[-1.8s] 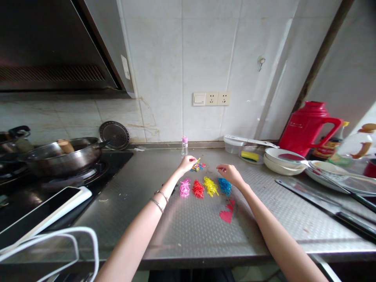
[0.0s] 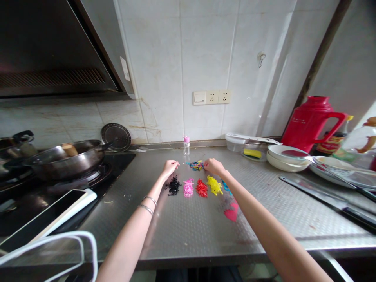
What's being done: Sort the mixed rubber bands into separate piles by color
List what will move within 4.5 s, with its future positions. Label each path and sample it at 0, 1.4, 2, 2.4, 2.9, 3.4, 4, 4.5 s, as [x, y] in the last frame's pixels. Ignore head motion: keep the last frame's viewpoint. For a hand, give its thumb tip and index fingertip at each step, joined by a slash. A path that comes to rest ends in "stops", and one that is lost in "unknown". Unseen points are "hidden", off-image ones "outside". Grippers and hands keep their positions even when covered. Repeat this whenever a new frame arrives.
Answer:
left hand: [177, 164]/[179, 167] [181, 166]/[182, 169] [192, 170]/[193, 170] [192, 168]/[193, 170] [192, 167]/[193, 170] [189, 168]/[190, 170] stops
right hand: [206, 167]/[206, 169] [223, 170]/[222, 170] stops

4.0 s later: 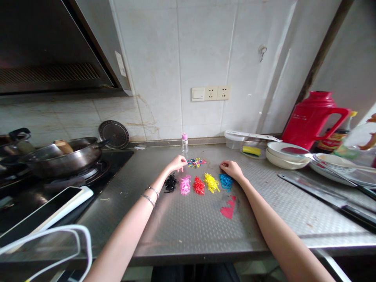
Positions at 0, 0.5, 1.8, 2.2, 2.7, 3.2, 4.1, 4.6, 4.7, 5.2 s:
blue rubber band: hidden hidden [192, 163] [193, 162] [193, 162] [202, 160] [205, 161] hidden hidden hidden
left hand: [188, 164]/[187, 166] [188, 164]/[188, 165] [193, 165]/[193, 167] [192, 164]/[192, 163] [192, 165]/[191, 167] [193, 167]/[193, 170] [183, 170]/[183, 171] [174, 164]/[175, 165] stops
right hand: [222, 167]/[221, 167] [222, 166]/[220, 166] [196, 164]/[193, 163] [196, 163]/[194, 163] [196, 163]/[195, 164] [205, 159]/[204, 160] [207, 160]/[207, 162] [215, 165]/[216, 166] [219, 168]/[219, 169] [223, 173]/[221, 174]

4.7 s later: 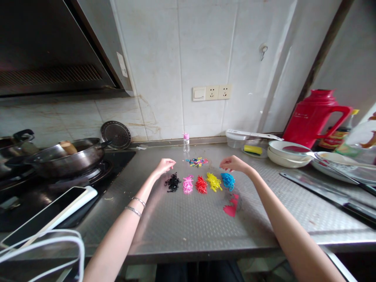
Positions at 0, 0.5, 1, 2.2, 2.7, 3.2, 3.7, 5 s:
blue rubber band: hidden hidden [204, 162] [223, 172] hidden hidden hidden hidden
left hand: [175, 163]/[176, 164] [176, 164]/[176, 165] [177, 166]/[177, 167] [177, 166]/[178, 167] [183, 166]/[184, 166] [191, 166]/[191, 167] [196, 165]/[196, 167] [172, 160]/[173, 165]
right hand: [221, 167]/[221, 168] [225, 172]/[223, 173] [208, 164]/[204, 162] [227, 173]/[224, 173] [228, 166]/[227, 169] [229, 166]/[228, 169] [229, 166]/[228, 169] [228, 165]/[226, 165]

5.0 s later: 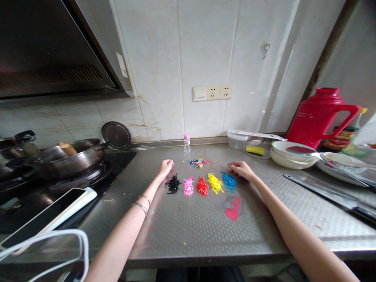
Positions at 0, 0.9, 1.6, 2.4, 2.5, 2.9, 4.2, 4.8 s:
left hand: [173, 161]/[173, 166] [173, 162]/[174, 167] [173, 162]/[174, 167] [173, 162]/[174, 168] [173, 162]/[174, 168] [178, 166]/[178, 168] [195, 167]/[195, 169] [202, 168]/[203, 171]
right hand: [230, 167]/[227, 166] [204, 166]/[202, 165] [207, 165]/[205, 165] [220, 162]/[221, 167] [225, 160]/[226, 165] stops

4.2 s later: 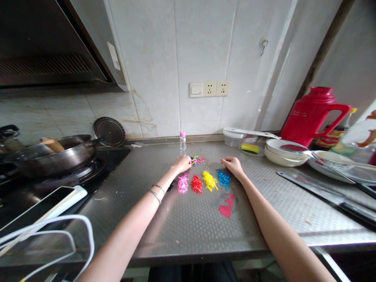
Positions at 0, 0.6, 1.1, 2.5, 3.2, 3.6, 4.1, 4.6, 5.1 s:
pink rubber band: hidden hidden hidden [203, 160] [199, 158] [184, 176] hidden hidden hidden
left hand: [190, 164]/[191, 167] [198, 165]/[199, 168] [182, 159]/[183, 162] [168, 161]/[169, 165] [168, 161]/[170, 165] [168, 161]/[170, 165] [169, 162]/[170, 165] [181, 162]/[181, 163] [188, 164]/[189, 166]
right hand: [222, 160]/[222, 165] [222, 160]/[222, 164] [222, 160]/[222, 165] [205, 161]/[204, 161] [200, 159]/[199, 160] [186, 176]/[184, 177] [212, 158]/[214, 164] [218, 158]/[219, 163] [218, 158]/[219, 163]

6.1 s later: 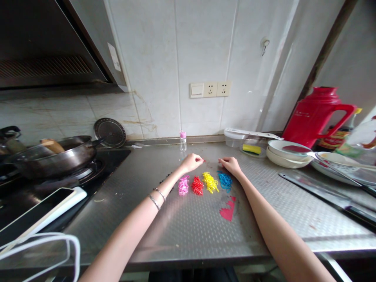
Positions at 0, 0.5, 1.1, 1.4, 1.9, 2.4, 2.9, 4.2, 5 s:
blue rubber band: hidden hidden hidden hidden [196, 163] [199, 163] [217, 171] hidden hidden
blue rubber band: hidden hidden hidden hidden hidden hidden [180, 161] [183, 159] [218, 168]
left hand: [203, 161]/[203, 164] [173, 159]/[175, 163] [171, 161]/[173, 164] [171, 162]/[173, 165] [172, 162]/[174, 165] [172, 162]/[173, 165] [172, 162]/[174, 165] [182, 160]/[183, 163] [214, 170]/[215, 171]
right hand: [220, 159]/[220, 164] [219, 161]/[219, 164] [209, 163]/[207, 163] [202, 166]/[196, 166] [200, 166]/[197, 166] [202, 164]/[201, 165] [222, 171]/[219, 170] [221, 161]/[219, 162] [221, 161]/[219, 162]

